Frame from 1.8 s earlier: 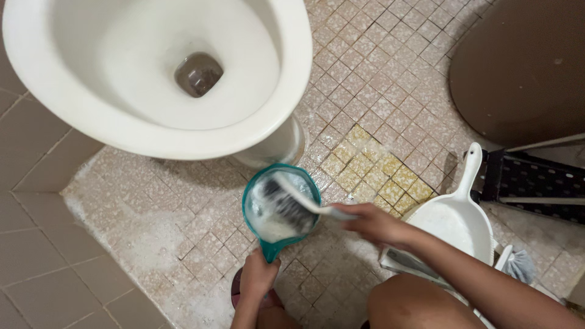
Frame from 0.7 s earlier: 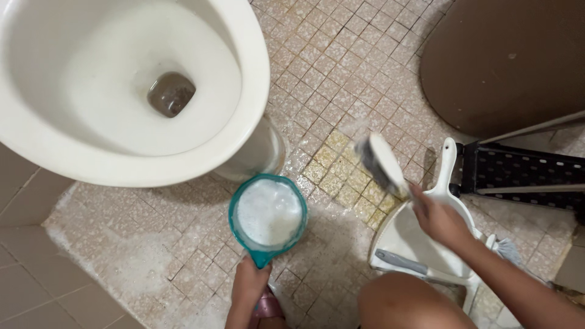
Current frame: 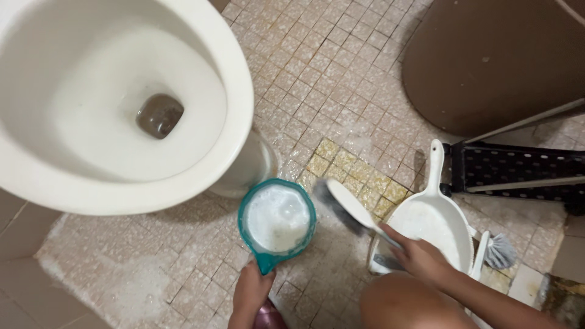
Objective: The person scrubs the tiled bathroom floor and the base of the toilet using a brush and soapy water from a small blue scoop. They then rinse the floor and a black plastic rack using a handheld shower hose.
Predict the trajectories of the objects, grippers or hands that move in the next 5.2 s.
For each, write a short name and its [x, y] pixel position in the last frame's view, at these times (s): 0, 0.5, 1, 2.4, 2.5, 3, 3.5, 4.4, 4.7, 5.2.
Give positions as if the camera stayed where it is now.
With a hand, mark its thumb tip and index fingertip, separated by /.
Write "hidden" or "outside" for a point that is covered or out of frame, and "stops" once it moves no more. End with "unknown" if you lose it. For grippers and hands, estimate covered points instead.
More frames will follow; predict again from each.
teal plastic water scoop: [277, 220] [306, 177] [325, 119] [323, 36] [323, 16] outside outside outside outside [371, 6]
white scrub brush with grey handle: [355, 210] [370, 181] [402, 161] [398, 57] [401, 39] outside outside outside outside [373, 31]
left hand: [273, 270]/[264, 269] [300, 222]/[293, 220] [316, 160]/[303, 159] [326, 92]/[321, 94] [327, 78]/[320, 81] [355, 7]/[349, 6] outside outside [380, 14]/[374, 18] [360, 52]/[354, 50]
right hand: [392, 250]/[378, 220] [393, 225]/[392, 202] [414, 204]/[419, 183] [419, 103]/[423, 82] [425, 91]/[430, 67] outside outside outside outside [392, 96]/[386, 98]

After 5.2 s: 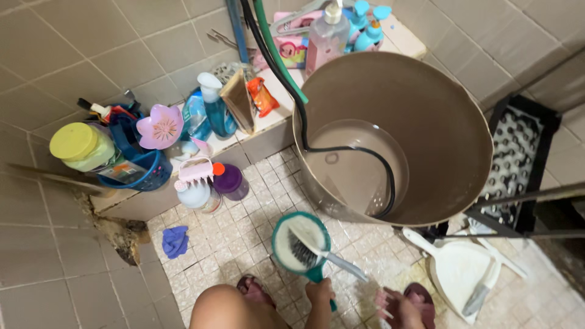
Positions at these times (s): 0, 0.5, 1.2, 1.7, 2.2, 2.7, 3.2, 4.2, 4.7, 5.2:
teal plastic water scoop: [302, 246] [312, 258] [319, 266] stops
white scrub brush with grey handle: [317, 251] [328, 259] [328, 269] stops
black faucet handle: outside outside outside outside outside outside outside outside outside [316, 3]
left hand: [330, 275]/[326, 279] [339, 292]/[333, 293] [323, 254]/[321, 251] [261, 232]/[266, 223] [247, 206]/[257, 201] [274, 190]/[274, 184] [271, 188]/[281, 193] [281, 174]/[308, 156] [276, 175]/[304, 162] [271, 192]/[293, 179]
right hand: [387, 289]/[379, 285] [382, 295]/[373, 288] [440, 296]/[426, 284] [357, 246]/[348, 239] [358, 206]/[352, 214] [353, 183]/[346, 184] [250, 195]/[259, 209] [294, 192]/[293, 163] [310, 112]/[317, 79] [298, 2]/outside

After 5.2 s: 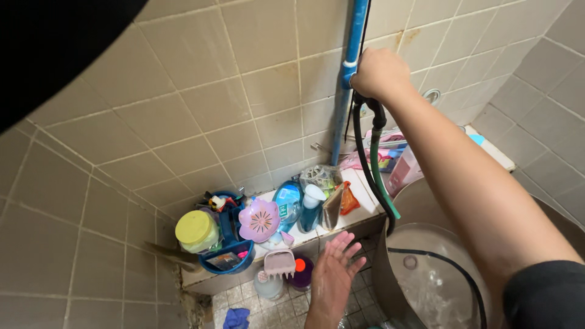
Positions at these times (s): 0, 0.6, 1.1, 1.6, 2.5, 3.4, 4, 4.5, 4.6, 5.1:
black handheld shower hose: [404, 251] [404, 251] [404, 251] [404, 251] [378, 232] [507, 283] [466, 292] [465, 303] [472, 309] [494, 322]
black faucet handle: [370, 80] [375, 84] [383, 87] outside stops
left hand: [325, 245]/[345, 234] [329, 250]/[348, 238] [333, 252]/[352, 240] [330, 241]/[348, 233] [349, 241]/[360, 233] [520, 290]/[532, 294] outside [492, 320]/[496, 322] [476, 312]/[478, 313] [457, 308]/[456, 305]
right hand: [355, 81]/[366, 73] [354, 84]/[359, 82] [357, 94]/[351, 92] [425, 219]/[424, 216] [405, 301]/[401, 302] outside outside outside outside outside

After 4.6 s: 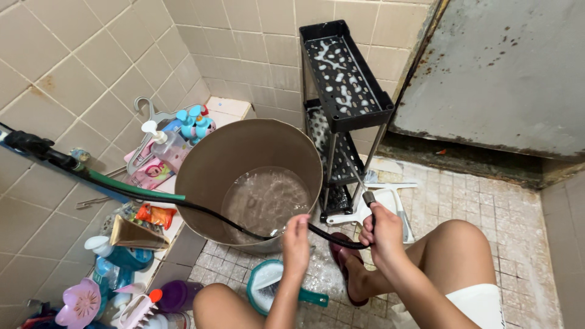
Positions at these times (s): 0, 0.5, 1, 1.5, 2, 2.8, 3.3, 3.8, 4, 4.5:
black handheld shower hose: [254, 235] [259, 235] [260, 233] [256, 239] [285, 224] [306, 224] [314, 210] [317, 216] stops
left hand: [302, 220]/[308, 217] [293, 226]/[296, 223] [293, 225]/[296, 222] [294, 226]/[296, 224] [301, 219]/[303, 217] [380, 131]/[374, 110] [381, 133]/[381, 101] [379, 137]/[378, 103] stops
right hand: [374, 206]/[369, 210] [385, 201]/[377, 198] [389, 200]/[384, 190] [403, 157]/[410, 144] [414, 75]/[413, 76] [423, 85]/[429, 81] [445, 82]/[452, 78] [435, 46]/[441, 42] [430, 44]/[436, 38] [422, 46]/[429, 41]

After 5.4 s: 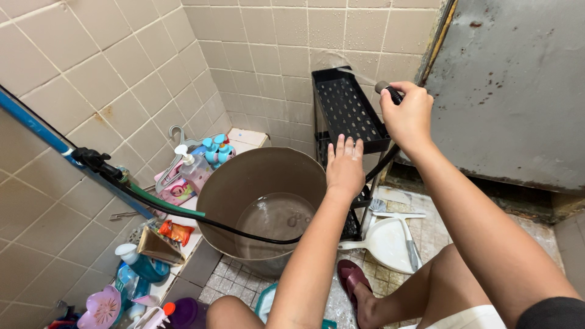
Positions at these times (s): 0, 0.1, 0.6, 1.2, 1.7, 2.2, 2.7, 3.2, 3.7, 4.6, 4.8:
right hand: [384, 90]/[392, 85] [381, 90]/[388, 85] [369, 91]/[375, 85] [385, 89]/[392, 84] [382, 87]/[389, 83] [386, 91]/[392, 87] [388, 97]/[394, 93] [390, 92]/[396, 90] [390, 91]/[397, 89] [382, 145]/[390, 142] [396, 134]/[405, 131]

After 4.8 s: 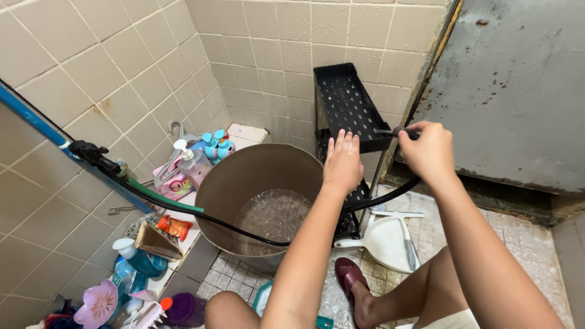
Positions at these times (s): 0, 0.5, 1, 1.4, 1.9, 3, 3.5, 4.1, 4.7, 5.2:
black handheld shower hose: [279, 244] [278, 244] [270, 248] [239, 262] [247, 251] [255, 244] [250, 243] stops
left hand: [358, 164]/[354, 136] [346, 158]/[335, 139] [330, 167]/[329, 160] [288, 192]/[294, 198] [306, 200]/[306, 197] [337, 250]/[341, 245] [326, 255]/[327, 248] stops
right hand: [402, 132]/[410, 129] [387, 130]/[394, 125] [348, 196]/[352, 188] [309, 251]/[314, 239] [318, 246]/[323, 235] [351, 246]/[358, 248] [345, 248]/[352, 250] [357, 244]/[364, 247] [352, 245]/[358, 247] [347, 245]/[353, 247]

